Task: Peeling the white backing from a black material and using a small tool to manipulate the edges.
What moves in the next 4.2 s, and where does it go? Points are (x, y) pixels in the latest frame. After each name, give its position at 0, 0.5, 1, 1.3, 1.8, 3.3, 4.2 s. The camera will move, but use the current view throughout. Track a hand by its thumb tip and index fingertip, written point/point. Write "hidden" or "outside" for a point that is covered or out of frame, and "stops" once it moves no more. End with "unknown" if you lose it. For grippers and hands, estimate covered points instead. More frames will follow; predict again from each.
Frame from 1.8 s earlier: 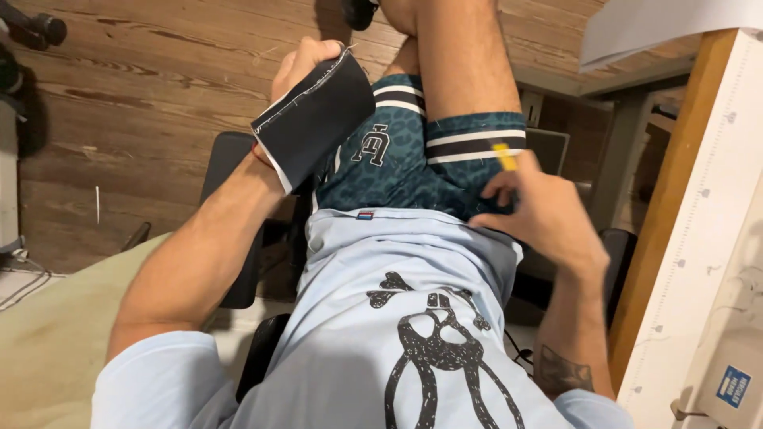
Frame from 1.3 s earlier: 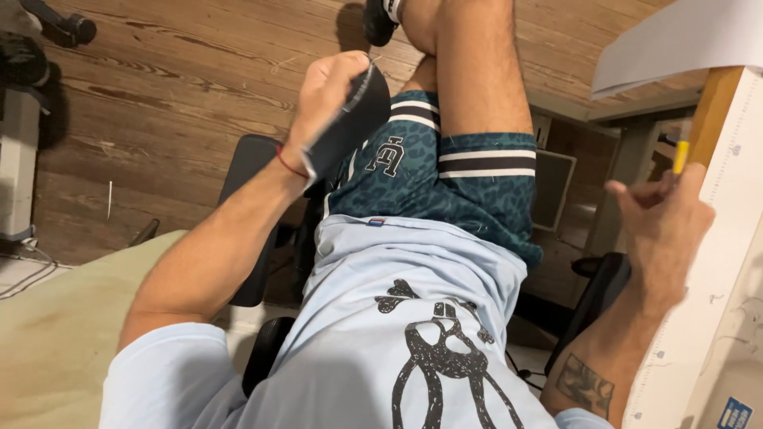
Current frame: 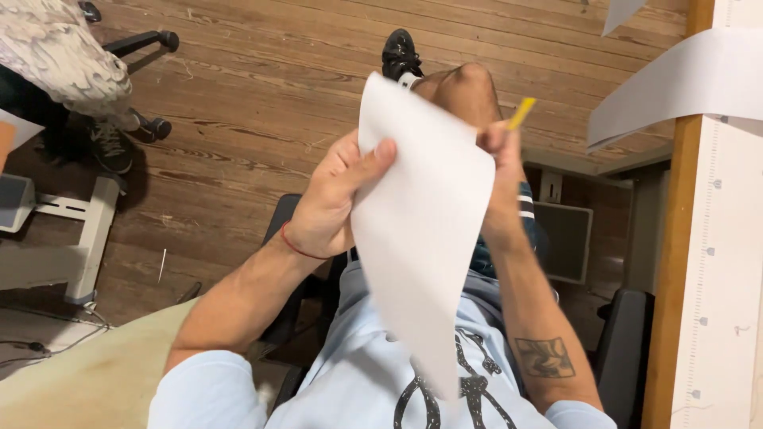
black and white fabric strip: (423, 209) (422, 163) (435, 177) (443, 177) (443, 183) stops
yellow-handled seam ripper: (521, 114) (534, 110) (565, 128) (603, 194) (621, 191) (633, 193) (591, 207)
left hand: (401, 142)/(416, 141) (360, 107)/(374, 103) (418, 177)/(418, 166) (426, 182)/(417, 174) (431, 187)/(436, 175) (421, 187)/(425, 171) (424, 195)/(430, 179)
right hand: (457, 156)/(503, 145) (458, 163)/(499, 139) (458, 174)/(528, 153) (466, 178)/(523, 159) (493, 167)/(551, 173) (504, 188)/(582, 181) (501, 201)/(543, 207)

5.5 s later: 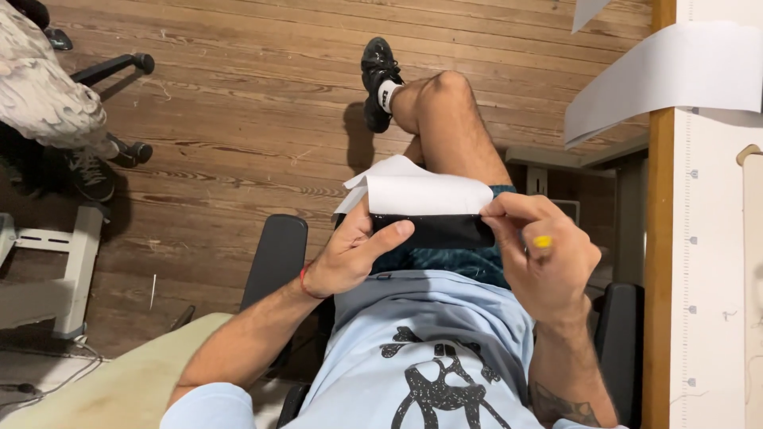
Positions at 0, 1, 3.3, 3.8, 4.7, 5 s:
black and white fabric strip: (429, 217) (368, 195) (416, 196) (419, 209) (413, 208) (417, 215)
yellow-handled seam ripper: (542, 242) (452, 247) hidden (590, 192) (588, 237) (587, 249)
left hand: (403, 224)/(416, 187) (417, 225)/(421, 225) (360, 210)/(373, 174) (371, 220)/(388, 186) (360, 214)/(373, 181) (370, 226)/(382, 183)
right hand: (495, 211)/(507, 232) (419, 203)/(458, 244) (660, 172)/(730, 126) (480, 215)/(542, 217) (637, 211)/(665, 218) (485, 234)/(527, 239)

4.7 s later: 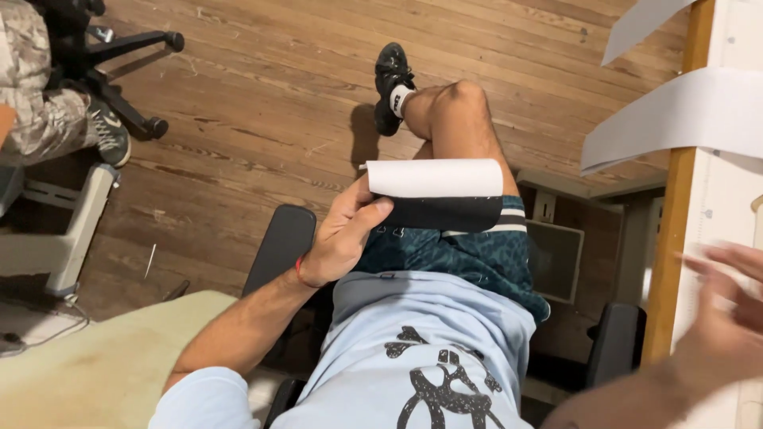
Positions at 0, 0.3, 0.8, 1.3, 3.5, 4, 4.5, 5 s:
black and white fabric strip: (436, 203) (438, 206) (431, 210) (413, 190) outside outside outside outside
yellow-handled seam ripper: (613, 248) (610, 260) (563, 225) hidden hidden hidden hidden outside
left hand: (384, 201)/(400, 171) (394, 213)/(410, 174) (389, 213)/(409, 174) (361, 195)/(370, 168) outside (671, 60)/(669, 72) (683, 96)/(681, 128) outside
right hand: (657, 235)/(686, 244) (508, 234)/(551, 243) (490, 206)/(550, 241) outside/(730, 241) unknown

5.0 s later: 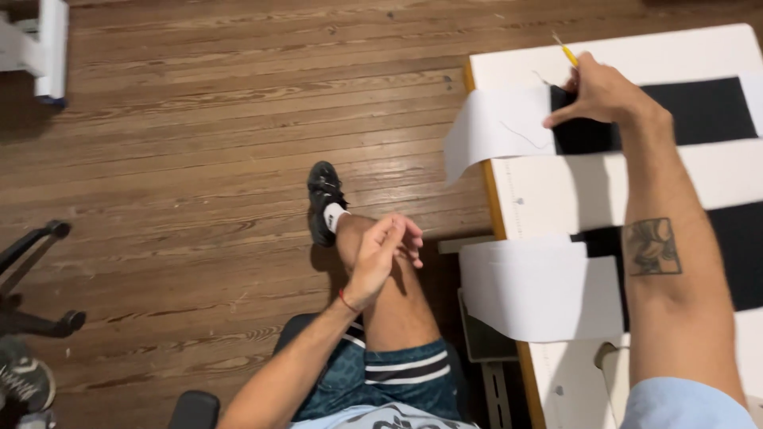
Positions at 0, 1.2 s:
black and white fabric strip: (674, 113) (623, 129)
left hand: (404, 222)/(417, 233) (405, 248)/(407, 246)
right hand: (548, 128)/(574, 87) (563, 97)/(588, 61)

